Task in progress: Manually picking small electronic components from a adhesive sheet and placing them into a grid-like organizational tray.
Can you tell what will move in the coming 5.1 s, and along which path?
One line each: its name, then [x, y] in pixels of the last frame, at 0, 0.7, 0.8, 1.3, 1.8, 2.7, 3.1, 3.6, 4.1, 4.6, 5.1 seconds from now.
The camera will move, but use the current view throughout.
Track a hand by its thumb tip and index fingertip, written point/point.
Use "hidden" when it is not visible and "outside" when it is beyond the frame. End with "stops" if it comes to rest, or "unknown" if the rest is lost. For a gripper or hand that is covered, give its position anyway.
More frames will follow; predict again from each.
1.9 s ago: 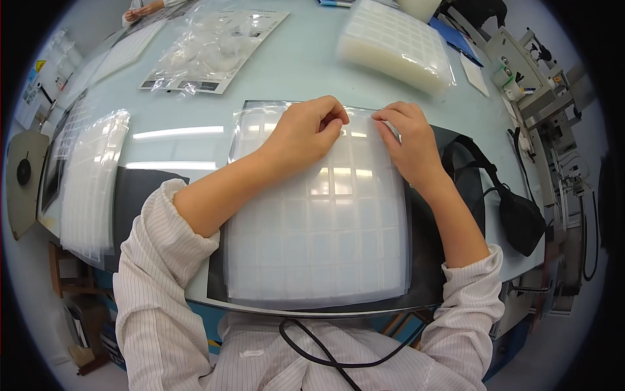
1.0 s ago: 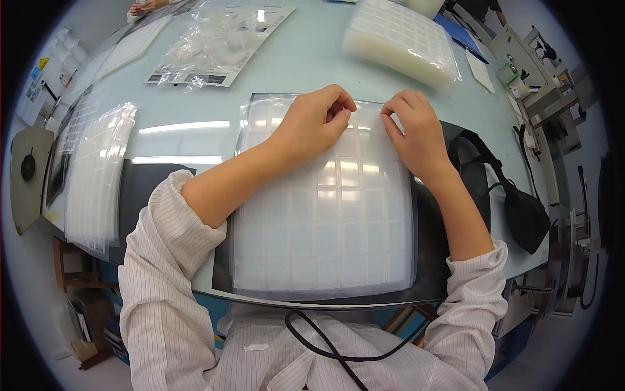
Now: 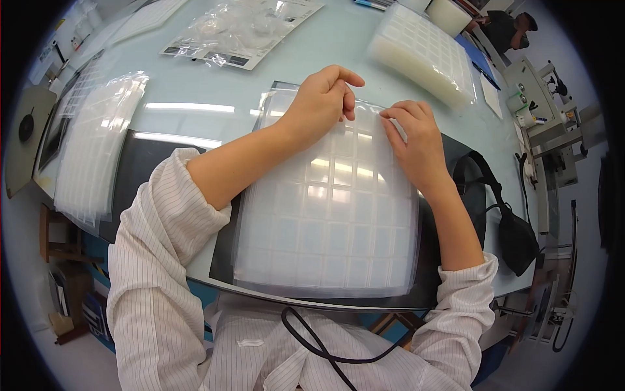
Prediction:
left hand: [343, 85]/[362, 88] [347, 73]/[358, 83] [340, 74]/[354, 80] [347, 74]/[355, 87] [320, 52]/[317, 69] [324, 78]/[326, 102] [281, 73]/[301, 75] [327, 82]/[330, 99] [264, 65]/[280, 63] [288, 62]/[305, 77] [259, 65]/[266, 77]
right hand: [389, 122]/[390, 116] [372, 114]/[370, 107] [369, 118]/[369, 113] [373, 114]/[375, 109] [350, 110]/[350, 107] [339, 84]/[335, 79] [333, 106]/[335, 103] [333, 76]/[328, 70] [312, 101]/[313, 97] [306, 81]/[309, 78] [293, 100]/[293, 97]

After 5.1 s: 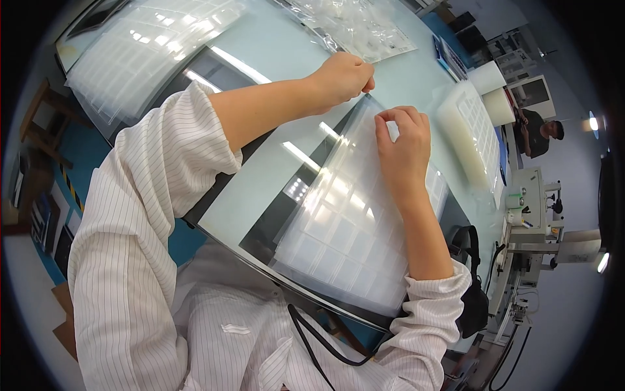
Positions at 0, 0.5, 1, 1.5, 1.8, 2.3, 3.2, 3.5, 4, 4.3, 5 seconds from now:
left hand: [374, 74]/[372, 87] [403, 91]/[394, 104] [383, 90]/[392, 99] [379, 92]/[386, 105] [402, 99]/[394, 113] [398, 114]/[397, 125] [411, 129]/[402, 132] [406, 120]/[410, 129] [397, 133]/[405, 139] [417, 151]/[405, 142] [412, 139]/[420, 146]
right hand: [380, 120]/[381, 117] [390, 113]/[392, 106] [373, 140]/[374, 135] [371, 138]/[374, 134] [378, 135]/[381, 130] [386, 155]/[388, 151] [413, 147]/[411, 144] [399, 167]/[402, 162] [399, 165]/[402, 158] [408, 161]/[411, 154] [410, 172]/[413, 170]

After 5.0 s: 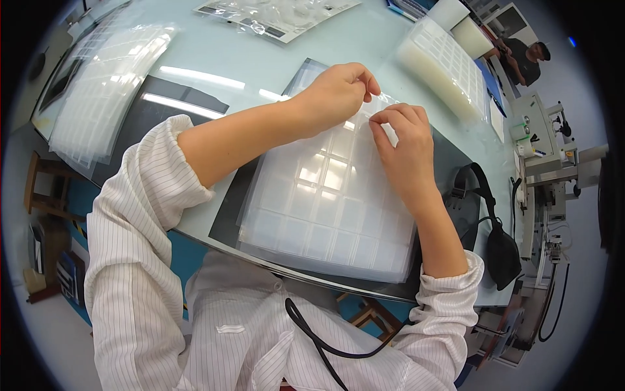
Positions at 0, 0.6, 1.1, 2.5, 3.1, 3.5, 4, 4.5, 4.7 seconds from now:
bunch of small clear film pieces: hidden [370, 96] [373, 101] hidden [392, 118] [389, 118] [384, 118] [394, 122] [393, 122]
left hand: [363, 88]/[377, 93] [390, 109]/[385, 117] [390, 113]/[384, 117] [401, 113]/[396, 130] [421, 135]/[401, 132] [401, 120]/[401, 126] [401, 138]/[397, 132] [414, 136]/[404, 145] [409, 135]/[403, 141]
right hand: [376, 123]/[378, 120] [390, 121]/[391, 115] [402, 120]/[400, 112] [409, 144]/[409, 137] [419, 141]/[419, 136] [422, 149]/[423, 143] [423, 149]/[426, 144] [424, 170]/[424, 164] [421, 173]/[422, 166]

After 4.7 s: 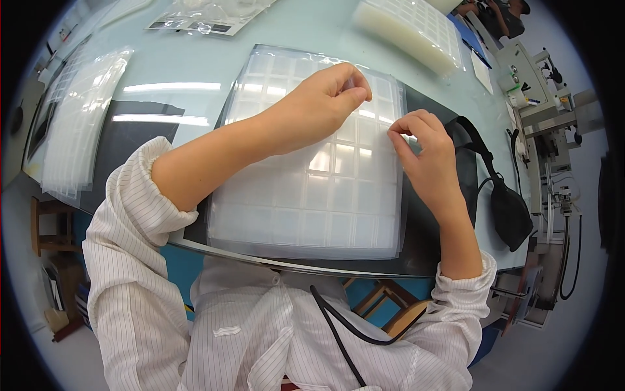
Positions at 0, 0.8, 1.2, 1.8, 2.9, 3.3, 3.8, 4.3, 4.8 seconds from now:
bunch of small clear film pieces: [349, 84] [346, 86] [344, 90] [339, 98] [321, 76] [274, 48] [264, 59] [281, 86] [248, 42]
left hand: [368, 93]/[366, 102] [380, 107]/[364, 111] [349, 69]/[340, 87] [374, 120]/[350, 121] [355, 95]/[336, 102] [306, 50]/[294, 65] [280, 51]/[280, 61] [301, 71]/[303, 97] [267, 49]/[280, 53]
right hand: [397, 134]/[397, 126] [385, 119]/[386, 111] [378, 132]/[381, 127] [372, 107]/[373, 102] [364, 116]/[367, 112] [340, 120]/[340, 112] [339, 120]/[341, 112] [316, 85]/[320, 80] [317, 115]/[316, 105]

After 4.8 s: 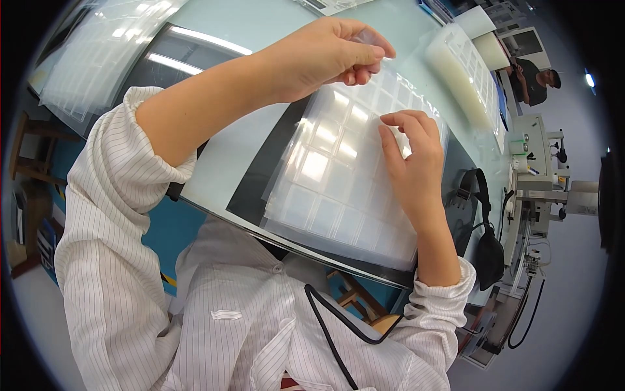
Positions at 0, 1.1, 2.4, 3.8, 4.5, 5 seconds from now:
bunch of small clear film pieces: [368, 39] [348, 26] [337, 29] [337, 40] [345, 61] [346, 65]
left hand: [387, 57]/[388, 64] [377, 39]/[370, 54] [345, 42]/[357, 50] [373, 52]/[356, 65] [362, 83]/[361, 94] [361, 88]/[358, 100]
right hand: [386, 130]/[389, 121] [369, 112]/[372, 104] [350, 106]/[351, 97] [353, 99]/[358, 90] [340, 137]/[341, 123] [342, 135]/[342, 124]

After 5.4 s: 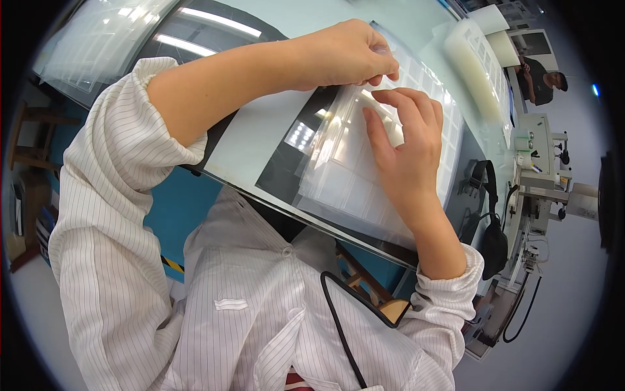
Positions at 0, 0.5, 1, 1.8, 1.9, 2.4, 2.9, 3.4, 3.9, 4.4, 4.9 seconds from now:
bunch of small clear film pieces: [380, 49] [399, 67] [391, 67] [394, 73] [391, 72] [391, 71] [418, 111] [430, 99] [435, 119] [431, 102] [431, 106]
left hand: [395, 71]/[387, 83] [419, 96]/[406, 106] [402, 87]/[400, 95] [415, 95]/[401, 100] [410, 89]/[401, 96] [408, 90]/[406, 93] [431, 139]/[418, 133] [445, 114]/[434, 120] [454, 139]/[438, 128] [443, 120]/[437, 122] [443, 124]/[437, 125]
right hand: [372, 113]/[376, 105] [413, 112]/[415, 106] [391, 130]/[396, 124] [399, 141]/[404, 133] [400, 141]/[405, 133] [401, 142]/[405, 133] [438, 138]/[441, 132] [417, 150]/[423, 145] [445, 151]/[448, 146] [429, 162]/[433, 157] [430, 162]/[435, 153]

